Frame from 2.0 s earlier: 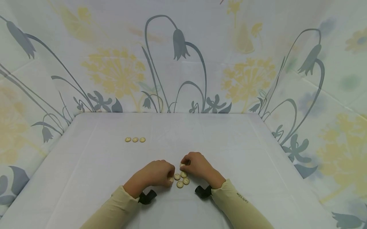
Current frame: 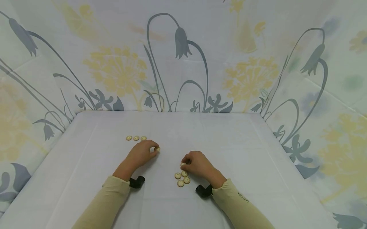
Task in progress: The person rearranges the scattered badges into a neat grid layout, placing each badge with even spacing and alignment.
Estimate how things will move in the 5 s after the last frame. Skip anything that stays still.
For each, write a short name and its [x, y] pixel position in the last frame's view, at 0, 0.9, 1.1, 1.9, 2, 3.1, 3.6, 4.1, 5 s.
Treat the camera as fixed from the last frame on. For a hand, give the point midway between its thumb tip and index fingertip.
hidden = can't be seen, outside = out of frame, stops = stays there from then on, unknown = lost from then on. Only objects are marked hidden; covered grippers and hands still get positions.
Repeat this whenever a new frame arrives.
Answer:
round cream badge: [157, 149] [149, 144] [146, 144] [142, 145] stops
left hand: [160, 150] [151, 144] [150, 143] [145, 144] [145, 144] [147, 144] [151, 145] [160, 150] [176, 166]

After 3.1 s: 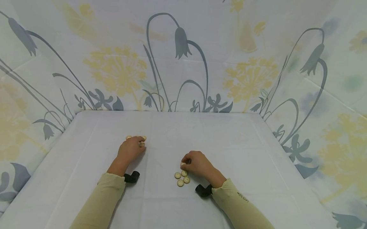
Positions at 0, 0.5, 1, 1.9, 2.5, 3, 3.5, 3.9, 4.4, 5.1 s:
left hand: [147, 143] [151, 145] [160, 150] [176, 166] [180, 171] [180, 177] [180, 178] [179, 177] [177, 178] [175, 172]

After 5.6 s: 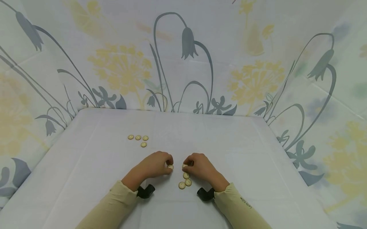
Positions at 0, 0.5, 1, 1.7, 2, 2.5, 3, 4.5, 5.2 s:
round cream badge: [171, 167] [164, 159] [157, 153] [147, 147] [143, 144] [138, 143] [136, 143] [137, 143] hidden
left hand: [173, 168] [167, 160] [160, 154] [150, 147] [146, 145] [140, 142] [140, 142] [140, 142] [149, 143]

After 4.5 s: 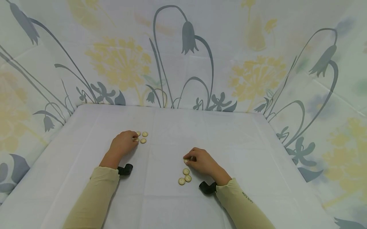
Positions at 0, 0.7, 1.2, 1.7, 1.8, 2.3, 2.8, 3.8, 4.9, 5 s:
round cream badge: [182, 181] [182, 181] [182, 181] [182, 181] [182, 181] [182, 181] [182, 181] [182, 181] [177, 172] [176, 170]
left hand: [140, 139] [149, 139] [161, 145] [172, 154] [174, 156] [181, 164] [185, 175] [184, 181] [177, 173] [177, 171]

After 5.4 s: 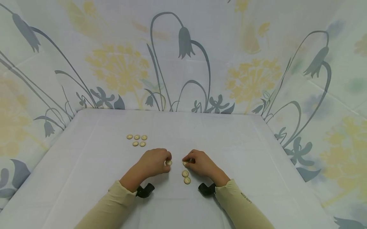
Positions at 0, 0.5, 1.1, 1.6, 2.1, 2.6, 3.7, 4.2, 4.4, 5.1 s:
round cream badge: [169, 163] [163, 155] [154, 147] [148, 144] [141, 140] [135, 139] [128, 142] [128, 143] [128, 143] hidden
left hand: [171, 164] [164, 158] [156, 149] [150, 145] [144, 141] [138, 140] [131, 141] stops

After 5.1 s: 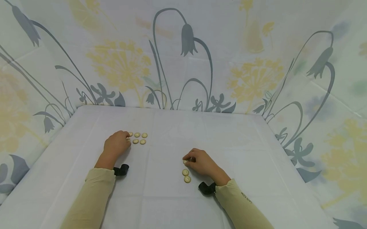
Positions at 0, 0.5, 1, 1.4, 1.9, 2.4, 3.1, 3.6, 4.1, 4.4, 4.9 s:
left hand: [131, 139] [136, 138] [145, 139] [152, 142] [160, 147] [169, 155] [181, 166] [185, 174] stops

